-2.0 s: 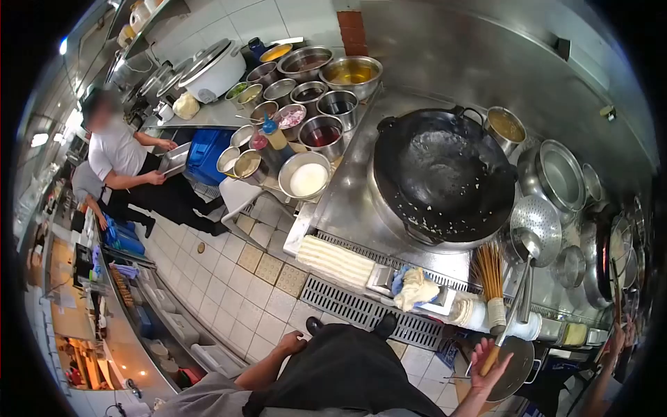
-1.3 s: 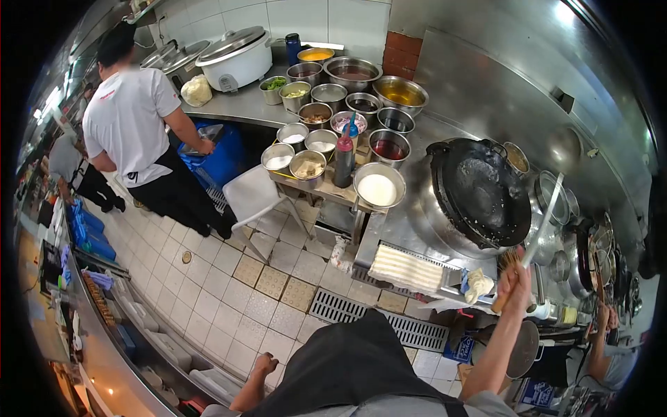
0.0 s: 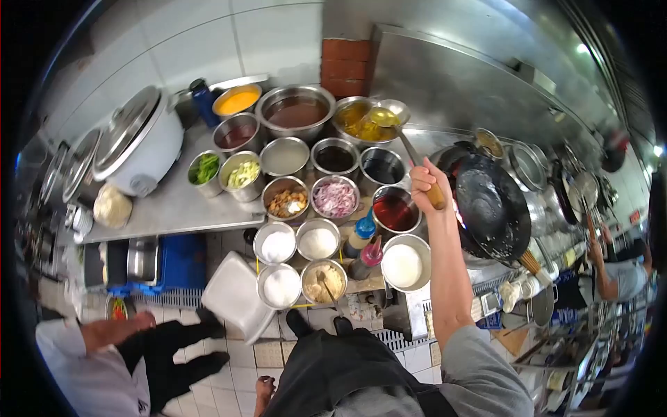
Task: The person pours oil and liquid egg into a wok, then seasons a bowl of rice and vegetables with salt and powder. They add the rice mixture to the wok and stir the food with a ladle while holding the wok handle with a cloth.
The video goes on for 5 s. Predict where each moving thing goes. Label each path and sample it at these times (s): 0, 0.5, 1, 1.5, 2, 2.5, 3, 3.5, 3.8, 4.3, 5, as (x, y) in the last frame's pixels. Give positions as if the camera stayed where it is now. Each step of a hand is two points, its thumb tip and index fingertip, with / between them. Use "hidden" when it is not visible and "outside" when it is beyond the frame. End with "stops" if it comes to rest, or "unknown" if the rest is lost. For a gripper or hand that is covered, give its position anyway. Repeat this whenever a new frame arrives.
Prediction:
long metal ladle with wooden handle: (409, 149) (484, 227) (507, 242) (496, 259) (469, 218) (298, 79) (218, 118) (212, 115) (216, 108) (240, 103) (514, 245)
left hand: (271, 377)/(269, 377) (259, 345)/(259, 345) (265, 347)/(259, 345) (268, 340)/(264, 337) (264, 347)/(261, 346) (265, 359)/(264, 360) (261, 370)/(261, 370) (255, 361)/(255, 361) (253, 358)/(254, 359) (249, 354)/(249, 353) (302, 367)/(303, 368)
right hand: (427, 159)/(421, 165) (478, 249)/(476, 248) (502, 252)/(499, 258) (469, 295)/(481, 285) (459, 250)/(461, 248) (320, 99)/(312, 102) (226, 133)/(227, 131) (218, 116)/(221, 119) (229, 105)/(224, 111) (254, 104)/(237, 107) (515, 252)/(518, 260)

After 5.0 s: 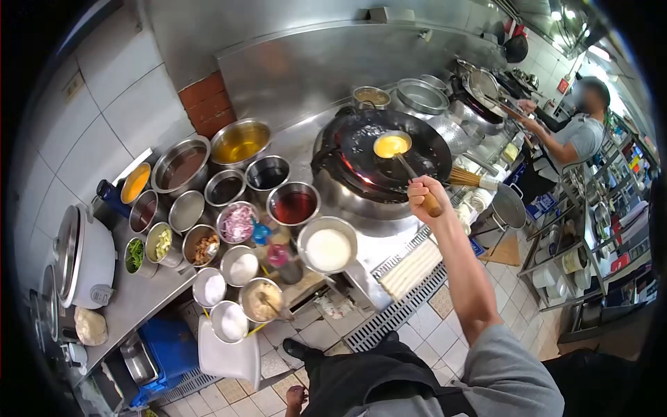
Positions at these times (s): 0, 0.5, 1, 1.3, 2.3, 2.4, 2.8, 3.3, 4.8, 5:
long metal ladle with wooden handle: (409, 170) (450, 171) (435, 182) (432, 167) hidden hidden hidden hidden (445, 155) (445, 155)
left hand: (304, 385)/(306, 386) (362, 371)/(359, 372) (395, 318)/(389, 319) (407, 324)/(401, 326) (501, 366)/(497, 367) (508, 387)/(503, 387) outside outside outside outside
right hand: (415, 176)/(422, 182) (480, 189)/(475, 185) (477, 190)/(464, 183) (471, 186)/(460, 172) (499, 287)/(487, 289) (503, 303)/(490, 306) (482, 352)/(468, 352) (458, 337)/(449, 334) (278, 326)/(278, 312) (279, 332)/(276, 326)

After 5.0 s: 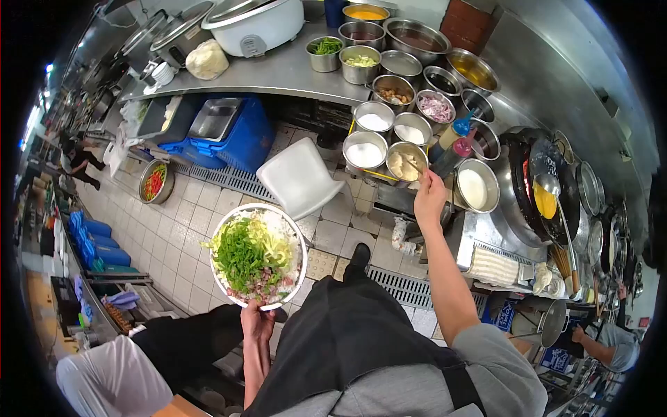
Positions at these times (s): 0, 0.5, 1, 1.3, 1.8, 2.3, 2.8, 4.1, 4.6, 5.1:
steel bowl for rice and vegetables: (258, 256) (295, 199) (321, 175) (321, 167) (332, 164) (328, 164) (316, 169) (315, 142) (316, 135) (317, 132)
small metal seasoning spoon: (415, 167) (424, 162) (421, 163) (430, 158) (423, 147) (418, 162) (383, 145) (386, 120) (385, 118) (388, 108)
left hand: (258, 299)/(261, 295) (286, 247)/(288, 242) (303, 218)/(305, 215) (301, 208)/(304, 206) (308, 202)/(312, 199) (303, 203)/(308, 201) (294, 207)/(299, 205) (295, 177)/(300, 174) (296, 169)/(301, 166) (296, 165)/(301, 163)
right hand: (428, 174)/(426, 170) (443, 168)/(437, 168) (437, 170)/(432, 168) (458, 168)/(451, 167) (439, 158)/(435, 156) (440, 167)/(434, 167) (397, 147)/(395, 148) (404, 121)/(400, 123) (401, 119)/(398, 120) (418, 113)/(410, 116)

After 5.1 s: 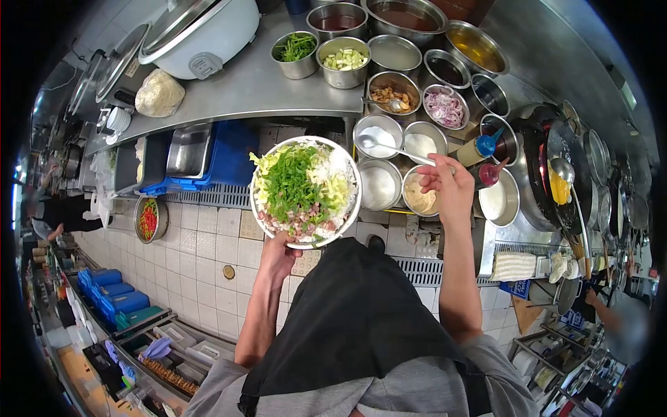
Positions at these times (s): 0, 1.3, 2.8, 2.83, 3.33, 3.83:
long metal ladle with wooden handle: (578, 212) (578, 212) (578, 212) (578, 212) (578, 212) (588, 252)
steel bowl for rice and vegetables: (305, 192) (418, 261) (514, 262) (515, 262) (514, 261) (519, 263)
left hand: (291, 235)/(295, 226) (395, 307)/(397, 293) (512, 286)/(508, 277) (513, 286)/(509, 278) (508, 288)/(505, 279) (507, 289)/(507, 285)
right hand: (437, 160)/(426, 158) (505, 302)/(511, 297) (529, 272)/(527, 265) (529, 272)/(526, 265) (595, 269)/(602, 259) (596, 281)/(595, 282)

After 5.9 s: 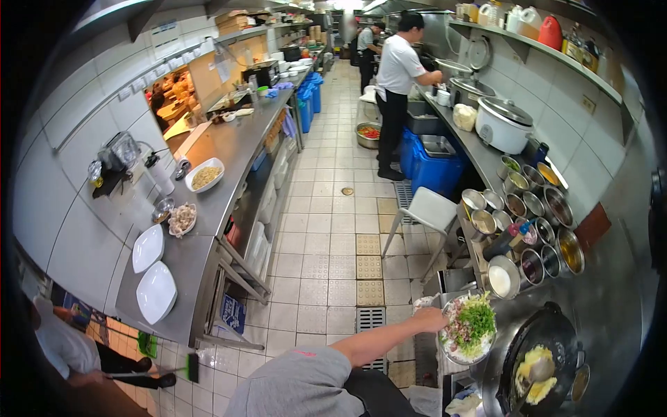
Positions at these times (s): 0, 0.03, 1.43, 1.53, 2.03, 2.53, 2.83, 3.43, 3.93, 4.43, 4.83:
long metal ladle with wooden handle: (526, 393) (528, 391) (534, 396) (538, 389) outside (511, 416) outside (515, 394) (512, 406) (507, 416) outside
steel bowl for rice and vegetables: (468, 328) (468, 328) (473, 334) (474, 334) (475, 336) (477, 337) (477, 338) (475, 336) (489, 348) (552, 361) (570, 367)
left hand: (447, 318)/(436, 321) (447, 318)/(436, 321) (444, 316)/(433, 322) (443, 316)/(434, 322) (445, 319)/(434, 326) (450, 321)/(447, 327) (447, 321)/(445, 327) (444, 324)/(446, 325) (456, 332)/(458, 335) (535, 342)/(534, 342) (564, 353)/(574, 341)
right hand: outside outside (517, 410)/(524, 406) (523, 401)/(530, 398) outside outside outside outside/(506, 415) outside outside outside

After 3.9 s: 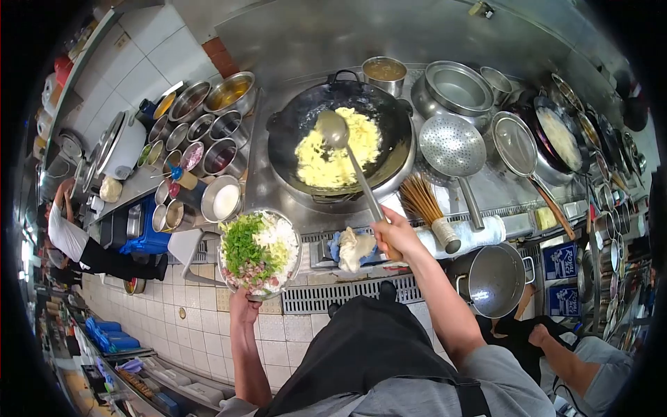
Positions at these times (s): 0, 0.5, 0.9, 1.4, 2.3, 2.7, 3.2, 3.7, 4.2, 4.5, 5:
long metal ladle with wooden handle: (364, 186) (387, 183) (406, 183) (456, 123) (334, 224) (331, 215) (346, 219) (355, 201) (378, 174) (383, 179) (379, 155)
steel bowl for rice and vegetables: (260, 253) (292, 155) (324, 109) (336, 120) outside outside outside hidden hidden hidden hidden
left hand: (248, 283)/(253, 279) (263, 184)/(266, 183) (303, 122)/(292, 106) (311, 144)/(293, 123) outside outside (263, 413)/(269, 408) (350, 282)/(339, 278) (347, 291)/(342, 290) (347, 280)/(336, 267) (361, 250)/(352, 230)
right hand: (373, 226)/(375, 207) (398, 247)/(405, 219) (419, 256)/(424, 230) (468, 217)/(475, 186) (368, 252)/(368, 245) (359, 234)/(363, 238) (369, 252)/(369, 232) (382, 236)/(380, 221) (413, 217)/(407, 198) (424, 222)/(418, 204) (402, 196)/(400, 174)

